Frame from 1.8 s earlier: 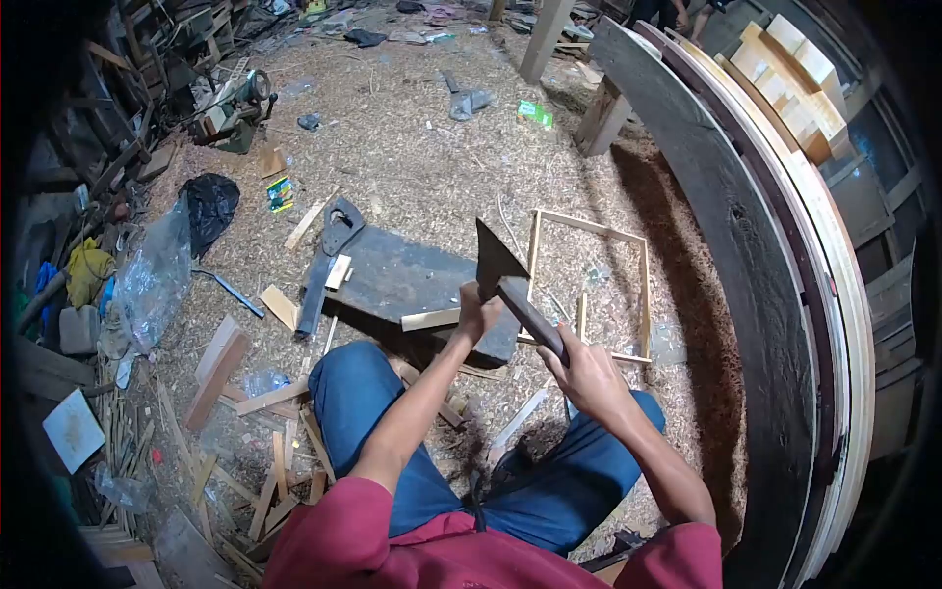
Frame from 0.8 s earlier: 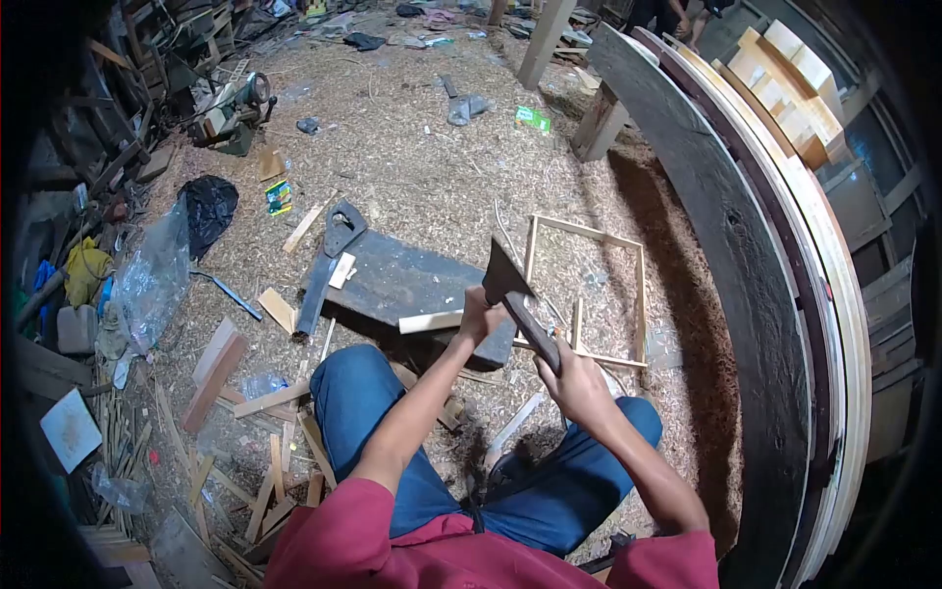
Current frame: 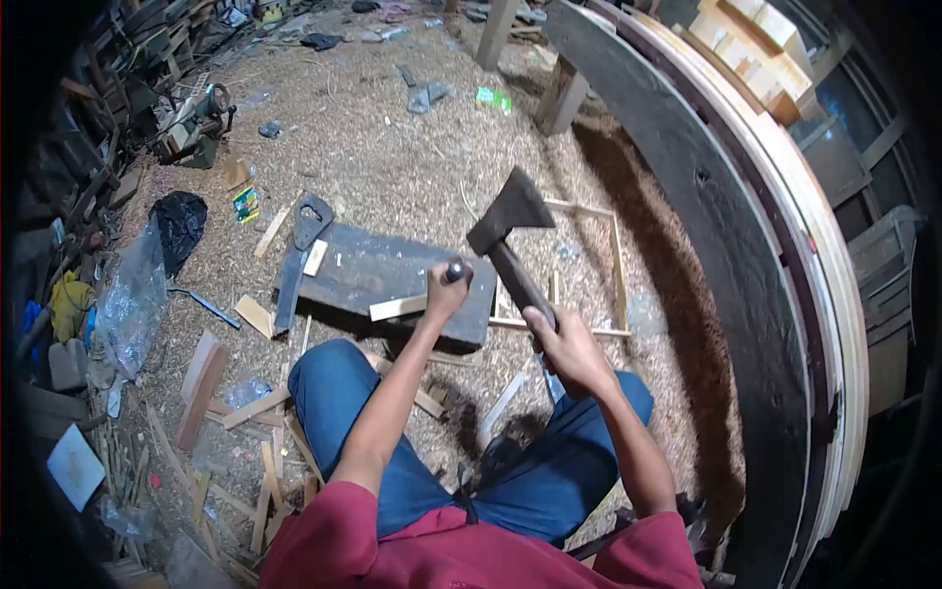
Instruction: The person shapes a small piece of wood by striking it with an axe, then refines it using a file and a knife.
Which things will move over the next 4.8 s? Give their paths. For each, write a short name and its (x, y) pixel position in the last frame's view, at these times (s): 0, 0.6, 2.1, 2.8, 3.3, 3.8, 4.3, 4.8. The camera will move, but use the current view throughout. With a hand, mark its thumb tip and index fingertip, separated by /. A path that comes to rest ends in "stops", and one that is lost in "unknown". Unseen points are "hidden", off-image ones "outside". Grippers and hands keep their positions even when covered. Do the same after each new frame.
axe with dark wooden handle: (503, 258) (511, 292) (511, 295) (518, 300) stops
blue-handled chisel: (453, 274) (416, 284) (422, 310) (448, 283) stops
small pale wood strip: (402, 306) (402, 306) (421, 298) stops
left hand: (467, 267)/(461, 275) (408, 256)/(412, 269) (444, 315)/(457, 297) (460, 263)/(452, 280) stops
right hand: (526, 312)/(537, 334) (525, 332)/(522, 352) (519, 321)/(512, 339) (525, 329)/(517, 343) (525, 330)/(521, 351) stops

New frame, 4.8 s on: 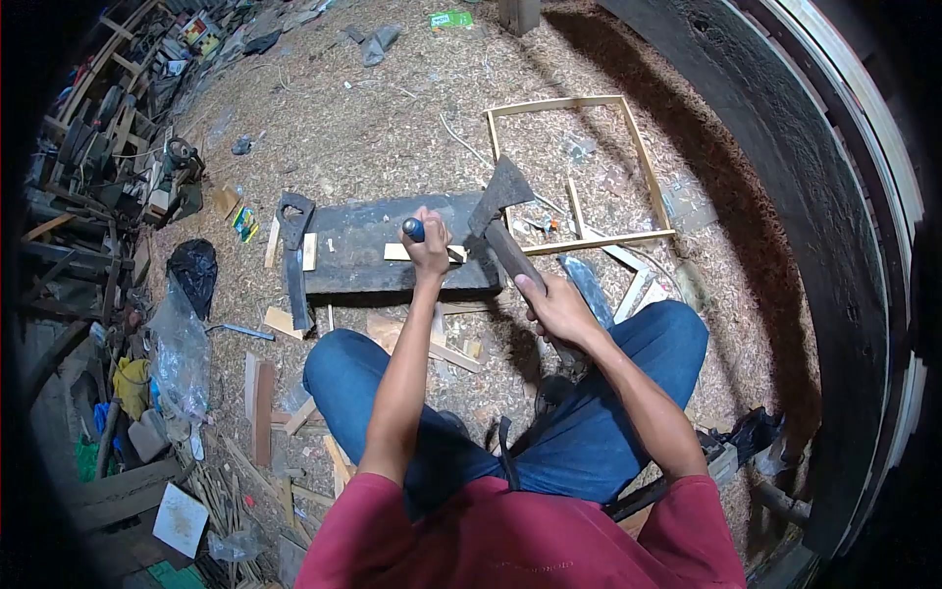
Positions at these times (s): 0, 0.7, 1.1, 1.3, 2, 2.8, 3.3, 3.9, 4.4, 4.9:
axe with dark wooden handle: (503, 243) (501, 243) (499, 244) (499, 244) (442, 157) (438, 231) (458, 190) (464, 140) (396, 162) (451, 232)
blue-handled chisel: (424, 237) (422, 237) (419, 237) (421, 235) (447, 234) (443, 239) (443, 238) (446, 236) (446, 234) (434, 233)
left hand: (433, 210)/(430, 231) (430, 210)/(428, 230) (426, 211)/(427, 229) (432, 210)/(430, 227) (459, 221)/(454, 234) (455, 230)/(453, 239) (458, 222)/(450, 240) (461, 220)/(452, 237) (463, 219)/(456, 233) (450, 221)/(444, 236)
right hand: (519, 278)/(529, 300) (517, 277)/(525, 297) (515, 278)/(525, 299) (514, 278)/(525, 298) (480, 268)/(498, 225) (498, 292)/(528, 275) (494, 276)/(517, 244) (511, 268)/(532, 228) (473, 273)/(499, 246) (503, 292)/(531, 279)

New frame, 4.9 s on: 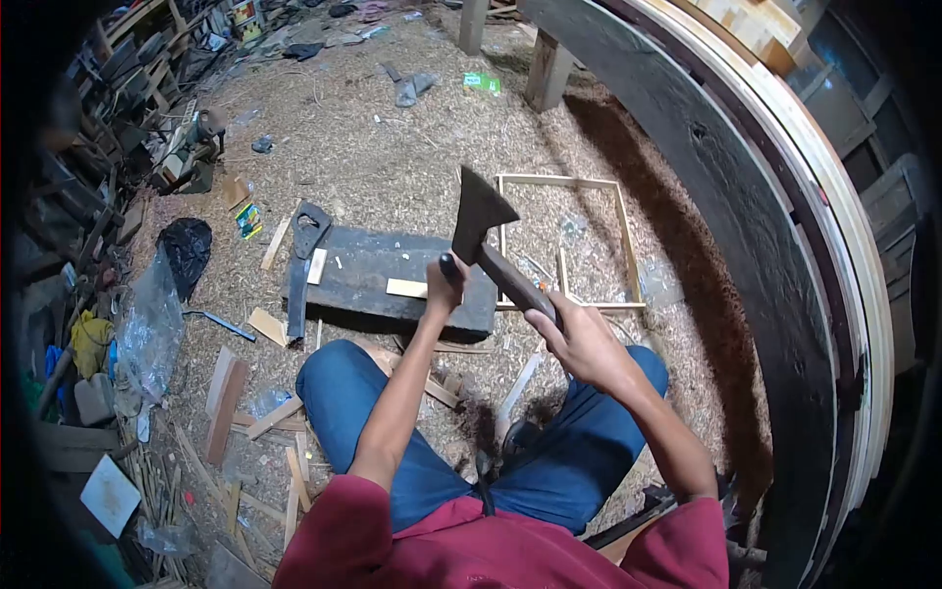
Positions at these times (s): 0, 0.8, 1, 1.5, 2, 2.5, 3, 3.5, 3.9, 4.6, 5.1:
axe with dark wooden handle: (495, 265) (521, 276) (516, 277) (504, 289) (502, 290) (500, 274) (476, 260) (499, 224) (471, 259) (489, 264) (510, 278)
blue-handled chisel: (450, 271) (407, 286) (408, 276) (433, 275) (434, 276) (438, 270) (448, 274) (443, 267) (445, 269) (446, 266) (412, 282)
left hand: (466, 263)/(458, 275) (388, 260)/(395, 282) (391, 247)/(400, 270) (438, 251)/(441, 263) (441, 251)/(445, 265) (447, 250)/(445, 266) (456, 256)/(454, 266) (454, 253)/(454, 267) (461, 260)/(456, 265) (458, 257)/(457, 265) (393, 255)/(400, 269)
right hand: (531, 316)/(547, 313) (541, 318)/(538, 329) (535, 319)/(532, 329) (527, 331)/(525, 329) (525, 332)/(527, 333) (530, 325)/(536, 315) (517, 309)/(540, 303) (541, 290)/(549, 281) (513, 303)/(537, 296) (523, 308)/(539, 309) (529, 317)/(529, 326)

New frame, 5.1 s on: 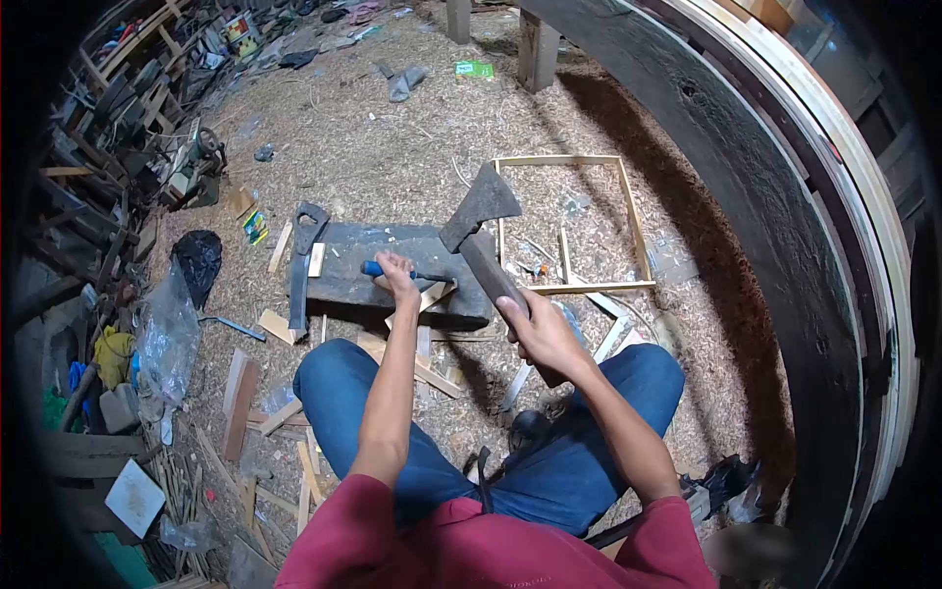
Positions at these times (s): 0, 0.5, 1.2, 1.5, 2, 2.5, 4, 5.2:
axe with dark wooden handle: (483, 259) (480, 266) (480, 277) (472, 278) (482, 284) (470, 253) stops
blue-handled chisel: (400, 272) (419, 269) (413, 292) (414, 294) (417, 293) (382, 261) (347, 280) (347, 280)
small pale wood strip: (421, 302) (431, 296) (419, 275) (415, 279) (419, 276) (422, 277) (422, 277) (398, 305)
machete with black handle: (571, 327) (571, 327) (571, 327) (571, 327) (571, 327) (571, 327) (579, 358) (432, 288)
left hand: (380, 247)/(387, 260) (448, 258)/(433, 254) (434, 289)/(444, 271) (430, 290)/(437, 277) (444, 286)/(437, 268) (398, 256)/(383, 243) (544, 343)/(547, 337) (422, 307)/(419, 298)
right hand: (502, 299)/(509, 309) (497, 297)/(508, 303) (485, 306)/(495, 310) (476, 306)/(484, 311) (477, 305)/(502, 309) (467, 275)/(488, 262) (584, 399)/(602, 389) (439, 334)/(453, 337)

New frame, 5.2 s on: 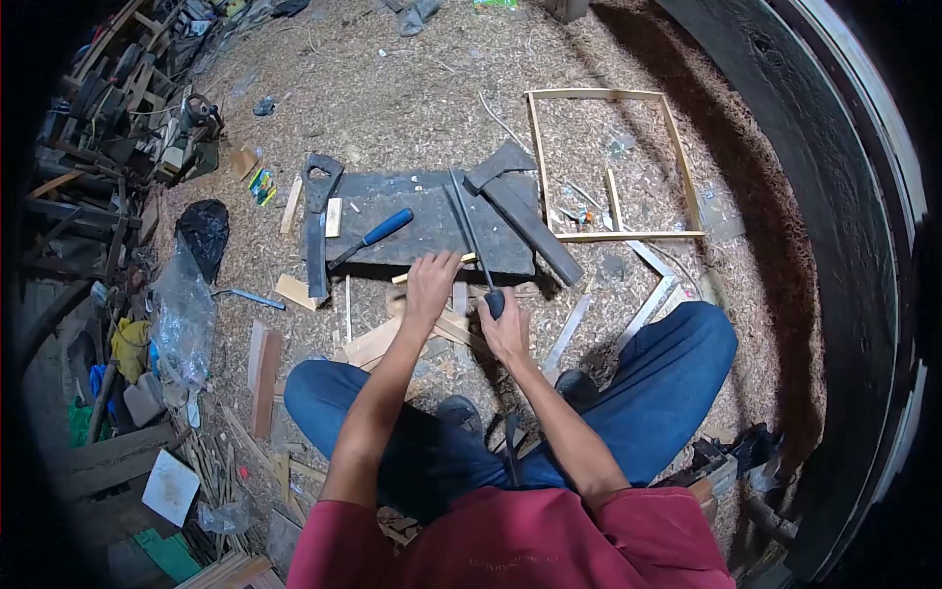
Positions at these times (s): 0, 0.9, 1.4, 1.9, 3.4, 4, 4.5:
machete with black handle: (478, 253) (474, 252) (477, 252) (472, 249) (488, 228) (487, 262) (492, 270)
right hand: (482, 298)/(497, 301) (488, 300)/(501, 297) (492, 296)/(504, 295) (494, 297)/(509, 291) (492, 289)/(502, 287) (494, 306)/(501, 303) (490, 316)/(500, 328)

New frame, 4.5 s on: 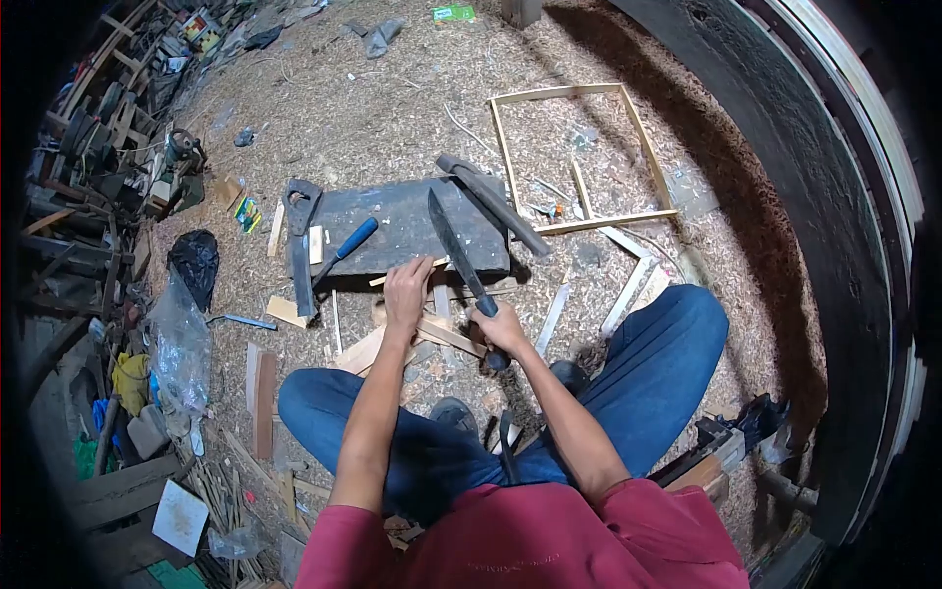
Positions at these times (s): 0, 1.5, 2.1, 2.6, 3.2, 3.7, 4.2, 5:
small pale wood strip: (409, 271) (449, 261) (450, 262) (449, 263) (446, 263) (451, 263) (420, 264) (297, 262)
machete with black handle: (465, 267) (493, 251) (489, 245) (487, 237) (486, 251) (491, 243) (477, 240) (470, 235)
left hand: (431, 271)/(431, 259) (476, 261)/(474, 249) (477, 261)/(475, 249) (477, 259)/(475, 249) (477, 260)/(474, 247) (479, 259)/(475, 250) (439, 251)/(439, 238) (306, 236)/(302, 235)
right hand: (469, 312)/(481, 323) (494, 288)/(502, 294) (497, 285)/(508, 291) (498, 283)/(507, 283) (496, 293)/(509, 284) (495, 286)/(500, 292) (492, 273)/(509, 257) (322, 212)/(313, 202)

